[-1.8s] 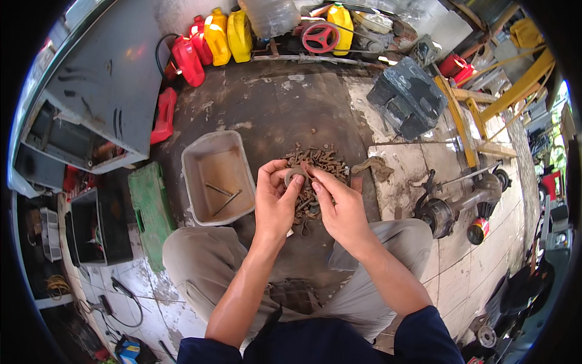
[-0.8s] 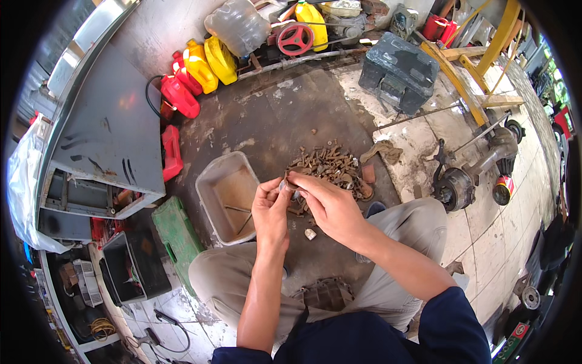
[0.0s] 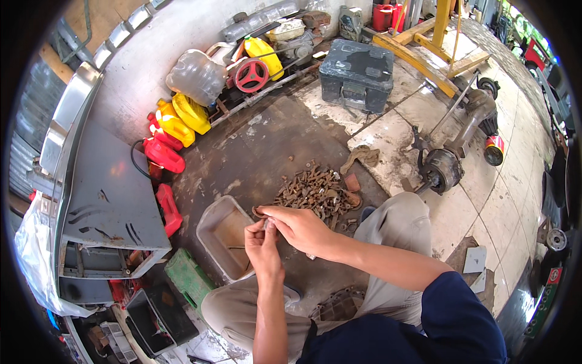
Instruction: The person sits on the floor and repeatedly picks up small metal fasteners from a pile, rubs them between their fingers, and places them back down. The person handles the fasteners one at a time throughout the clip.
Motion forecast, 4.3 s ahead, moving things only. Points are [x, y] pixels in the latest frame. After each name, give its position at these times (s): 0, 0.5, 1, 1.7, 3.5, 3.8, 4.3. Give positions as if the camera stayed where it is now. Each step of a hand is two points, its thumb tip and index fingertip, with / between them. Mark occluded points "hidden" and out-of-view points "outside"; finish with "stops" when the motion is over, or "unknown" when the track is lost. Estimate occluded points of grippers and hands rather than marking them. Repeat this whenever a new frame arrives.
reddish-brown sandpaper piece: [258, 212] [256, 214] [259, 217] [278, 217] [291, 221] [290, 216] [289, 214]
left hand: [264, 221]/[261, 220] [262, 222]/[260, 220] [258, 222]/[255, 220] [262, 219]/[258, 214] [280, 232]/[272, 223] [277, 227]/[271, 218] [277, 225]/[270, 220]
right hand: [272, 223]/[262, 210] [271, 224]/[261, 211] [273, 228]/[263, 213] [281, 227]/[272, 214] [285, 228]/[277, 218] [282, 226]/[275, 217] [284, 221]/[277, 215]

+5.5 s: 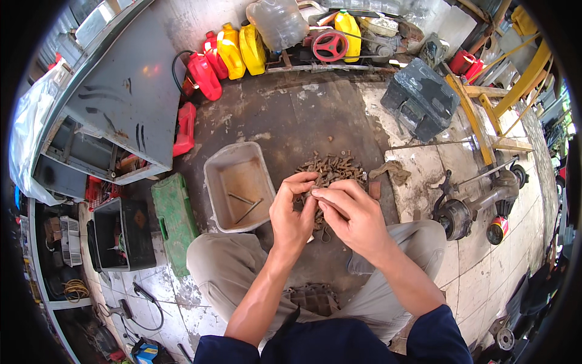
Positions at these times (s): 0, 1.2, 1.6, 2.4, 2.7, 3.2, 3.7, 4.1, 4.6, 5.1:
round metal washer: [307, 192] [311, 190] [319, 184] [319, 180] [320, 179] [323, 182] [322, 182] stops
reddish-brown sandpaper piece: [327, 199] [329, 195] [338, 193] [341, 192] [341, 192] [345, 188] stops
left hand: [311, 193]/[308, 187] [313, 193]/[312, 183] [322, 193]/[319, 184] [319, 193]/[323, 185] [322, 193]/[324, 186] [328, 196]/[329, 190] [327, 197]/[324, 189] stops
right hand: [322, 205]/[318, 193] [327, 199]/[325, 186] [332, 197]/[329, 183] [332, 194]/[329, 182] [331, 191]/[330, 178] [336, 187]/[334, 173] [335, 186]/[332, 173] [333, 187]/[331, 175] [335, 186]/[333, 172] [338, 185]/[335, 172]

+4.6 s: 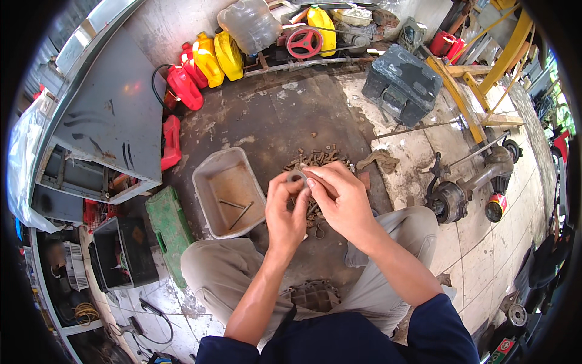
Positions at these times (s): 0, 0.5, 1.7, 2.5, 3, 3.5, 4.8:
reddish-brown sandpaper piece: [321, 184] [323, 183] [322, 182] [325, 183] [335, 174] [319, 193] [320, 180]
left hand: [306, 193]/[302, 185] [308, 191]/[301, 184] [309, 192]/[304, 186] [311, 192]/[307, 183] [301, 189]/[303, 177] [295, 186]/[300, 176] [313, 196]/[312, 187]
right hand: [312, 183]/[309, 169] [315, 181]/[311, 168] [315, 182]/[310, 168] [315, 183]/[310, 169] [325, 175]/[322, 162] [311, 194]/[305, 178] [312, 185]/[311, 170]

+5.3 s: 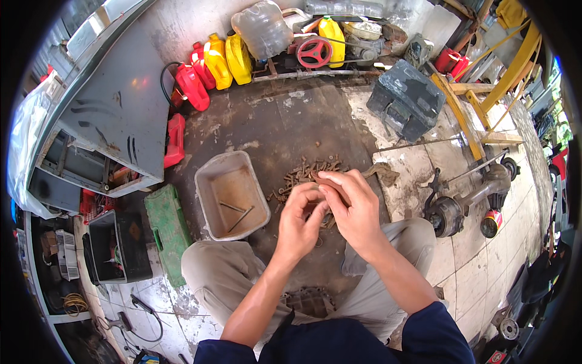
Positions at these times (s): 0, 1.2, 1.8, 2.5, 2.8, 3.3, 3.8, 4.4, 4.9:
round metal washer: hidden [318, 195] hidden hidden hidden hidden [306, 183] [312, 191] [308, 190]
reddish-brown sandpaper piece: [331, 186] [334, 189] [328, 188] [332, 188] [333, 189] [331, 188] [332, 192] [335, 188] [333, 197]
right hand: [323, 188]/[325, 174] [326, 190]/[327, 174] [322, 190]/[324, 175] [324, 189]/[324, 176] [324, 190]/[325, 177] [324, 191]/[327, 178] [324, 192]/[325, 179] [329, 191]/[330, 176] [321, 201]/[322, 185]

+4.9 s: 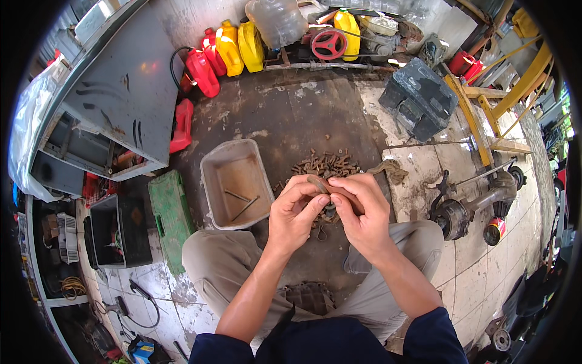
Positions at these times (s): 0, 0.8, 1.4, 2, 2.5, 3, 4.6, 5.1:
left hand: [323, 198]/[325, 189] [325, 200]/[324, 193] [322, 196]/[326, 196] [324, 200]/[327, 198] [327, 202]/[330, 200] [318, 191]/[324, 186] [328, 202]/[329, 194] [324, 195]/[328, 192]
right hand: [331, 197]/[334, 181] [332, 196]/[334, 180] [331, 190]/[329, 175] [331, 189]/[331, 173] [332, 186]/[335, 172] [328, 189]/[329, 174] [337, 187]/[337, 174] [342, 187]/[341, 173]

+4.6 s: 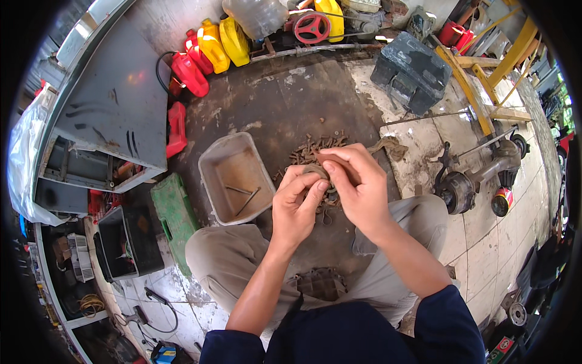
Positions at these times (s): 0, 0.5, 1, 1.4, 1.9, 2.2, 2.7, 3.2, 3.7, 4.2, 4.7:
reddish-brown sandpaper piece: [337, 164] [340, 166] [332, 174] [336, 170] [326, 166] [326, 167] [329, 165] [336, 166] [331, 170] [379, 134] [344, 167]
left hand: [321, 184]/[322, 176] [315, 177]/[320, 174] [317, 179]/[317, 172] [323, 184]/[321, 176] [319, 186]/[318, 180] [317, 185]/[315, 177] [321, 184]/[320, 176] [326, 186]/[322, 176] [321, 182]/[317, 175] [327, 186]/[323, 181] [333, 193]/[329, 180]
right hand: [327, 168]/[325, 154] [331, 167]/[329, 152] [322, 175]/[320, 160] [324, 172]/[323, 157] [319, 169]/[317, 157] [320, 170]/[319, 157] [322, 168]/[320, 155] [325, 166]/[323, 154] [324, 167]/[320, 156] [362, 141]/[361, 128] [338, 170]/[334, 154]

